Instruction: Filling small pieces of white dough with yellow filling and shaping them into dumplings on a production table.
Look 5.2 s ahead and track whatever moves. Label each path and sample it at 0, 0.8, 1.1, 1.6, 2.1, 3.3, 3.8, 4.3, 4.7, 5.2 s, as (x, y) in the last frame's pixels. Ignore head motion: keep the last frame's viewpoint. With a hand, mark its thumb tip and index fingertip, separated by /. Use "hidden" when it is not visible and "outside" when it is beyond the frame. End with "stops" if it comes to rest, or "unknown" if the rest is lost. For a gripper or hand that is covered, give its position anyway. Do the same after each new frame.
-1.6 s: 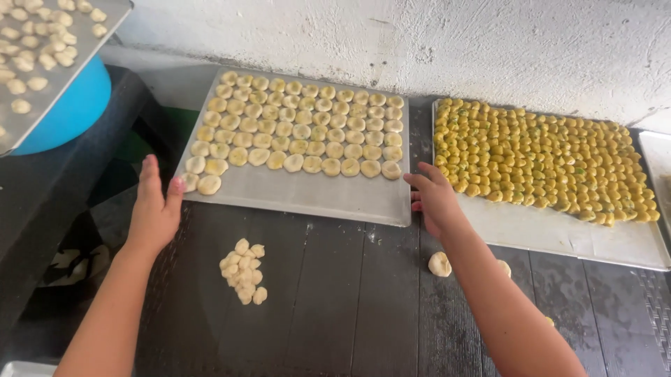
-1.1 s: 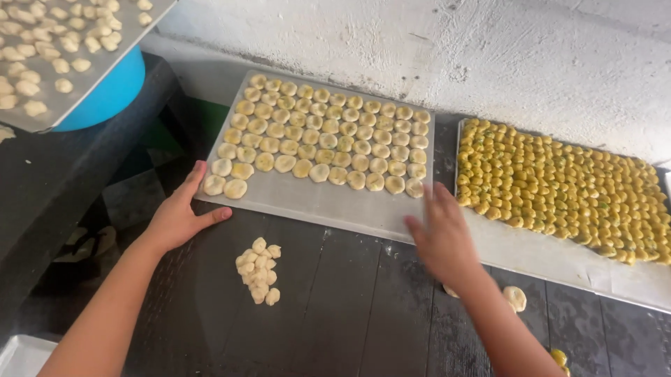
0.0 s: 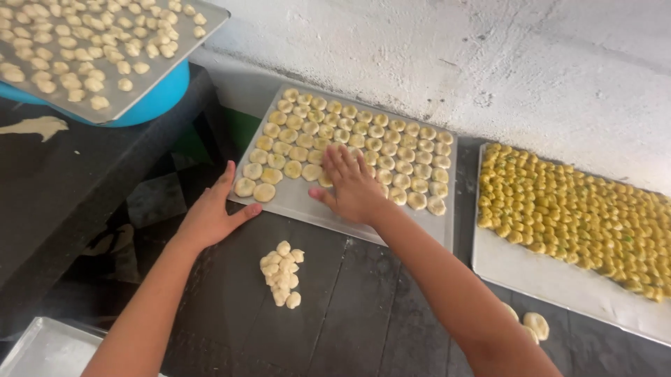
pair of white dumplings: (471, 305) (471, 305) (471, 305) (471, 305) (477, 292) (291, 194) (289, 186) (287, 199) (287, 197) (293, 188)
pair of white dumplings: (534, 328) hidden hidden hidden (525, 314) (345, 203) (314, 187) (305, 199) (306, 199) (311, 193)
left hand: (260, 208)/(229, 162) (260, 207)/(230, 159) (265, 217)/(255, 170) (290, 198)/(288, 162) (485, 304)/(476, 282) (299, 199)/(293, 186) (285, 198)/(287, 176) (283, 207)/(290, 180) (284, 212)/(280, 195) (280, 217)/(289, 188)
right hand: (309, 192)/(327, 152) (291, 151)/(306, 120) (285, 164)/(290, 129) (458, 267)/(454, 235) (546, 323)/(545, 309) (340, 215)/(346, 200) (303, 198)/(313, 184) (300, 208)/(297, 184) (302, 202)/(298, 189) (284, 231)/(299, 195)

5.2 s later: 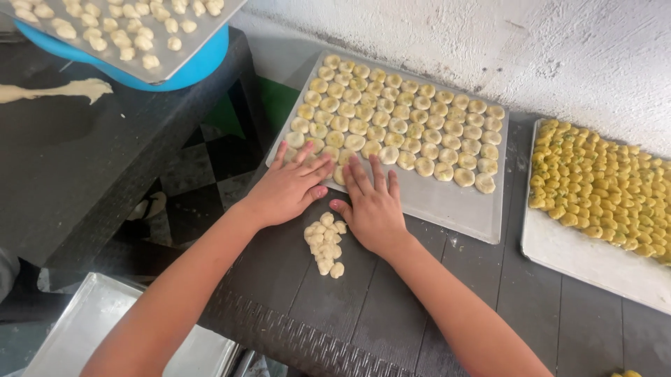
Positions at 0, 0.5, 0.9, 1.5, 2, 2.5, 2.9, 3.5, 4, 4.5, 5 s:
metal tray of white dumplings: (396, 145) (396, 145) (397, 137) (412, 152) stops
white dough piece: hidden hidden hidden hidden hidden hidden hidden hidden hidden outside (519, 368)
white dough piece: hidden hidden hidden hidden hidden hidden hidden hidden (368, 237) (436, 315) (425, 298)
left hand: (326, 188)/(335, 159) (287, 129)/(264, 112) (299, 112)/(283, 108) (319, 118)/(307, 108) (485, 255)/(503, 203) (493, 206)/(487, 176) (491, 192)/(495, 167) (344, 227)/(338, 218) (376, 244)/(380, 232) (444, 319)/(452, 310) outside/(517, 361)
right hand: (330, 202)/(346, 167) (404, 196)/(437, 161) (460, 240)/(504, 208) (510, 282)/(531, 257) (517, 262)/(534, 221) (493, 222)/(508, 182) (490, 209)/(505, 168) (504, 376)/(516, 317) outside outside/(546, 359) outside/(522, 370)

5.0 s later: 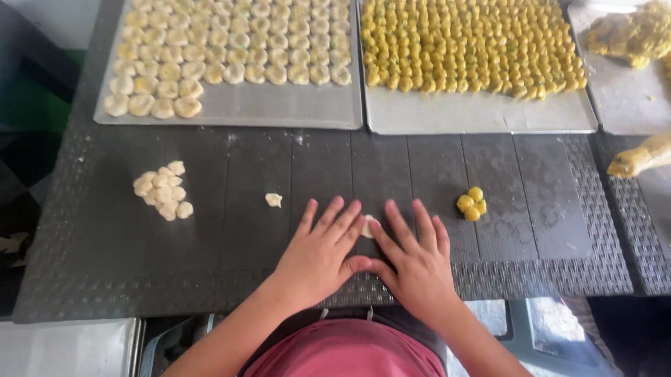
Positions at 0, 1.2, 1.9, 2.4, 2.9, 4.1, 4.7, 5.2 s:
white dough piece: (368, 226) (368, 230) (374, 229) (346, 242) (346, 242) (342, 155) (330, 163) (330, 163)
white dough piece: (274, 200) (274, 200) (274, 200) (274, 200) (274, 200) (296, 220) (334, 237) (336, 239)
yellow filling ball: (464, 203) (369, 232) (374, 231) hidden hidden hidden hidden hidden
yellow filling ball: (476, 194) (476, 194) (476, 194) (476, 194) (476, 194) (476, 194) (476, 194) (382, 189)
left hand: (371, 268)/(368, 221) (369, 229)/(365, 227) (372, 244)/(365, 213) (349, 253)/(345, 245) (337, 242)/(342, 224) (293, 223)/(294, 211) (340, 285)/(333, 234) (339, 264)/(335, 238)
right hand: (369, 263)/(370, 226) (373, 242)/(373, 224) (375, 235)/(377, 219) (349, 248)/(345, 234) (347, 242)/(349, 221) (336, 182)/(335, 171) (332, 272)/(333, 237) (376, 196)/(372, 187)

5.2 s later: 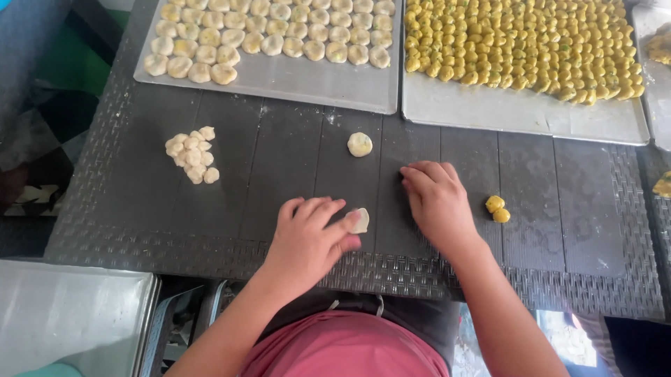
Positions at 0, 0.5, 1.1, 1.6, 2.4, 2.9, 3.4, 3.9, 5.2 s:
white dough piece: (359, 220) (359, 222) (368, 222) (365, 216) (358, 218) (355, 220) (357, 226) (399, 120) (391, 144)
small white dough piece: hidden hidden hidden hidden hidden hidden hidden (208, 170) (362, 216)
yellow filling ball: (409, 178) (358, 226) (365, 221) (371, 216) hidden hidden hidden hidden hidden
left hand: (359, 246)/(358, 219) (354, 223)/(355, 221) (360, 227)/(365, 206) (369, 221)/(367, 203) (343, 215)/(352, 180) (330, 213)/(343, 190) (216, 185)/(206, 173) (211, 179)/(206, 170) (200, 179)/(182, 178)
right hand: (404, 182)/(401, 172) (360, 238)/(360, 218) (368, 235)/(370, 214) (376, 221)/(366, 209) (354, 216)/(359, 190) (351, 227)/(359, 196) (355, 233)/(353, 212) (394, 148)/(393, 138) (355, 228)/(352, 217)

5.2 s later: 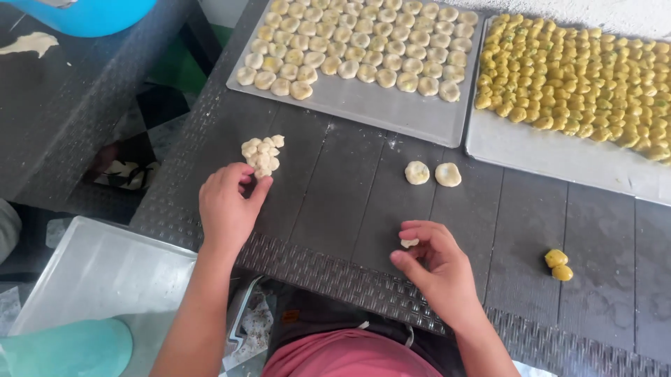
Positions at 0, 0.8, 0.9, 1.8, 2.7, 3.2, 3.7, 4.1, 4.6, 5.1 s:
white dough piece: hidden hidden hidden (238, 172) (411, 257) (411, 273) (442, 263) (432, 248) (421, 257) (425, 253)
small white dough piece: (409, 242) (417, 249) (425, 252) hidden (478, 233) stops
small white dough piece: hidden hidden hidden hidden hidden hidden (328, 154) (380, 197) (372, 195) (372, 195)
yellow filling ball: (562, 272) (562, 272) (562, 272) (562, 272) (562, 272) (562, 272) (562, 272) (562, 272) (562, 272) (579, 285)
left hand: (266, 181)/(252, 177) (420, 255)/(427, 242) (416, 257)/(424, 248) (260, 169)/(258, 166) (393, 264)/(398, 260) (282, 138)/(280, 137) (349, 171)/(348, 161) (383, 223)/(403, 206) (416, 296)/(426, 246) (414, 262)/(421, 244)
right hand: (402, 252)/(401, 241) (432, 252)/(426, 243) (417, 256)/(417, 245) (466, 249)/(476, 239) (396, 264)/(394, 251) (398, 278)/(398, 277) (433, 276)/(431, 253) (430, 253)/(429, 237) (418, 282)/(427, 247) (566, 281)/(574, 261)

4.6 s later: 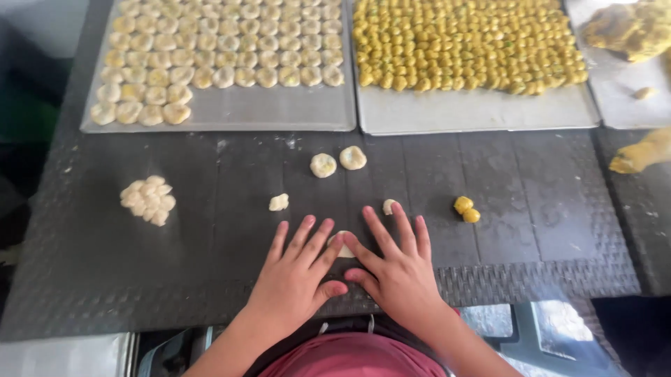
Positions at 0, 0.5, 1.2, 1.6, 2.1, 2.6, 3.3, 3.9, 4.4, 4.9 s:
white dough piece: (343, 244) (347, 238) (347, 240) (342, 255) (336, 225) (337, 228) (336, 236) (337, 241) (376, 158) (391, 157)
small white dough piece: (390, 206) (390, 206) (390, 206) (390, 206) (390, 206) (390, 206) (390, 206) (390, 206) (376, 212) (362, 217)
yellow filling ball: (471, 216) (486, 219) (349, 243) hidden hidden hidden hidden hidden hidden hidden
left hand: (349, 284)/(344, 232) (340, 250)/(341, 231) (335, 251)/(340, 247) (325, 257)/(332, 244) (337, 245)/(333, 216) (338, 238)/(338, 225) (320, 237)/(322, 224) (308, 241)/(321, 232) (278, 201)/(278, 192) (335, 238)/(350, 212)
right hand: (347, 269)/(347, 232) (475, 219)/(477, 199) (345, 246)/(351, 220) (340, 264)/(339, 237) (345, 219)/(331, 223) (350, 237)/(341, 215) (329, 231)/(334, 210) (333, 243)/(335, 221) (373, 182)/(373, 174) (361, 226)/(358, 216)

